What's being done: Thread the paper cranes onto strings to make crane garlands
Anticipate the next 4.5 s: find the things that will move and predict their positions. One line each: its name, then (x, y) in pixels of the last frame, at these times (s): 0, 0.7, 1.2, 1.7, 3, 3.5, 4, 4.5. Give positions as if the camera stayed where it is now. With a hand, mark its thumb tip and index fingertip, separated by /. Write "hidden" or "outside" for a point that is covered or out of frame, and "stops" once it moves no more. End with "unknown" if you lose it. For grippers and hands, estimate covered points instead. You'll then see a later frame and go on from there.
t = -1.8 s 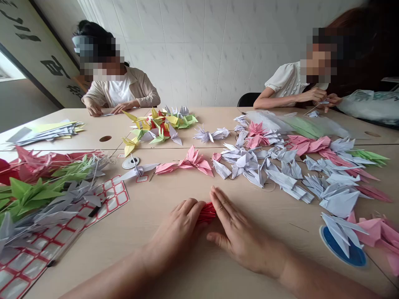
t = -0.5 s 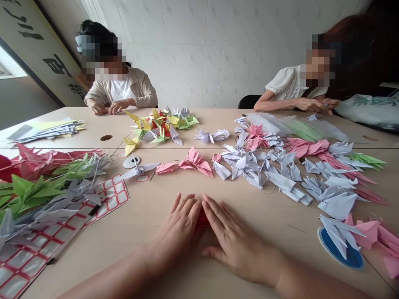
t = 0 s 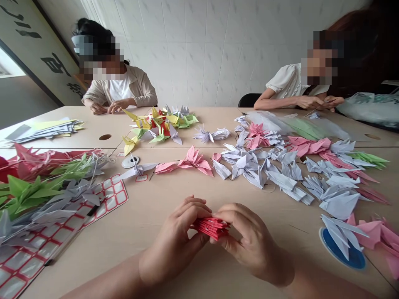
string of red paper cranes: (210, 227) (216, 221) (198, 221) (200, 219) (200, 217) (201, 216) (202, 218) (206, 219)
left hand: (214, 232)/(214, 224) (200, 209)/(221, 215) (199, 199)/(210, 207) (200, 201)/(212, 206) (198, 202)/(208, 206) (198, 200)/(211, 208) (212, 218)/(216, 214) (212, 219)/(217, 216)
right hand: (215, 238)/(210, 219) (223, 228)/(220, 218) (216, 229)/(210, 215) (226, 217)/(215, 212) (205, 245)/(210, 221) (209, 238)/(211, 222) (206, 243)/(211, 228) (222, 213)/(220, 190)

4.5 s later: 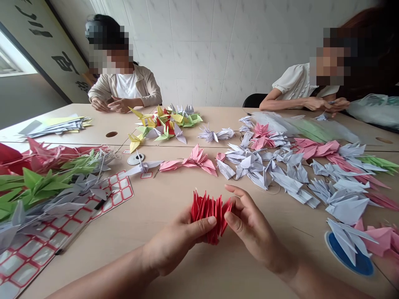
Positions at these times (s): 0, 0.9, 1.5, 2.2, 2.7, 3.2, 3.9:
string of red paper cranes: (210, 217) (215, 224) (221, 232) (226, 221) (227, 219) stops
left hand: (217, 217)/(221, 214) (230, 246)/(230, 218) (227, 246)/(236, 237) (212, 207)/(215, 216) (207, 204)/(213, 219) (213, 208)/(214, 217) (214, 212)/(214, 214)
right hand: (227, 211)/(224, 189) (217, 233)/(212, 217) (215, 245)/(209, 223) (231, 203)/(225, 206) (229, 203)/(224, 207) (230, 202)/(226, 205) (228, 200)/(218, 203)

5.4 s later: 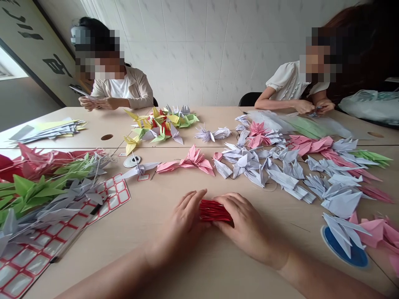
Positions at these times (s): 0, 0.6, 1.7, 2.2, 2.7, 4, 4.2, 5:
string of red paper cranes: (214, 213) (217, 215) (211, 224) (213, 236) (202, 212) (211, 227) (212, 228) (212, 210)
left hand: (207, 222)/(210, 192) (215, 238)/(217, 198) (203, 198)/(208, 200) (229, 246)/(229, 223) (206, 205)/(213, 201) (217, 230)/(212, 196) (220, 231)/(209, 197) (220, 220)/(219, 213)
right hand: (218, 219)/(210, 202) (222, 218)/(212, 210) (230, 218)/(208, 214) (221, 230)/(202, 220) (216, 215)/(208, 201) (215, 220)/(206, 221) (213, 223)/(209, 233) (219, 203)/(209, 203)

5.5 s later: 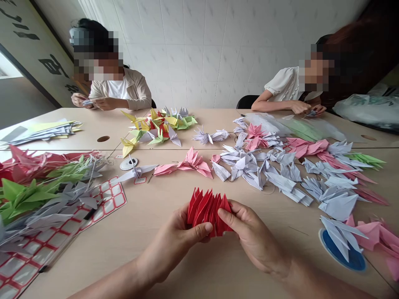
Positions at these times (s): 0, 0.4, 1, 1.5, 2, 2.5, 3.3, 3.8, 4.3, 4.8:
string of red paper cranes: (209, 213) (208, 212) (209, 219) (218, 234) (221, 232) (232, 227) (235, 233) (233, 233) (227, 233) (227, 231)
left hand: (215, 221)/(212, 221) (217, 224)/(214, 218) (222, 236)/(219, 221) (227, 252)/(218, 235) (229, 250)/(217, 246) (210, 219)/(219, 238) (209, 221)/(210, 214) (191, 233)/(216, 236) (210, 235)/(209, 234) (211, 236)/(205, 225)
right hand: (218, 208)/(207, 207) (217, 210)/(207, 214) (215, 224)/(209, 198) (216, 215)/(218, 227) (220, 213)/(222, 225) (224, 199)/(218, 218) (224, 203)/(221, 222) (222, 204)/(219, 223) (219, 204)/(213, 219) (220, 204)/(212, 216)

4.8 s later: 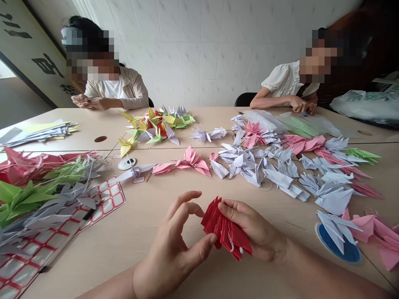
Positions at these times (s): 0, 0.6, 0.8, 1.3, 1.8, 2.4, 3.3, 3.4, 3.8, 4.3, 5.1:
string of red paper cranes: (224, 228) (223, 222) (225, 225) (230, 228) (234, 230) (228, 228) (224, 228) (223, 229) (217, 233) (219, 232) (218, 221)
left hand: (209, 233)/(203, 222) (197, 241)/(220, 241) (209, 257)/(231, 248) (204, 245)/(205, 215) (207, 246)/(213, 226) (216, 270)/(217, 238) (228, 297)/(231, 256) outside/(228, 256) (219, 234)/(209, 201) (216, 231)/(209, 200) (197, 209)/(200, 189)
right hand: (218, 201)/(210, 213) (220, 196)/(215, 209) (220, 199)/(213, 210) (224, 198)/(221, 214) (224, 200)/(224, 220) (221, 200)/(217, 215) (218, 201)/(213, 213) (219, 202)/(214, 213) (213, 214)/(211, 222) (212, 212)/(216, 222) (212, 219)/(210, 186)

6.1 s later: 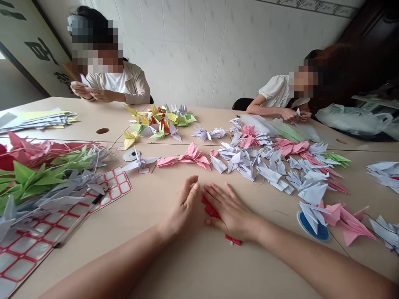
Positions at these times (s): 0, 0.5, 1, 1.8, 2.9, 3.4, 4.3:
string of red paper cranes: (219, 218) (221, 215) (225, 215) (227, 213) (221, 216) (224, 211) (221, 213)
left hand: (198, 183)/(200, 178) (191, 182)/(194, 176) (176, 166)/(181, 164) (179, 168)/(183, 168) (178, 169)/(184, 169) (208, 193)/(207, 179) (230, 217)/(227, 188)
right hand: (206, 219)/(201, 190) (209, 212)/(203, 184) (246, 262)/(232, 226) (233, 251)/(227, 222) (199, 219)/(202, 190) (227, 262)/(220, 218) (218, 239)/(213, 193)

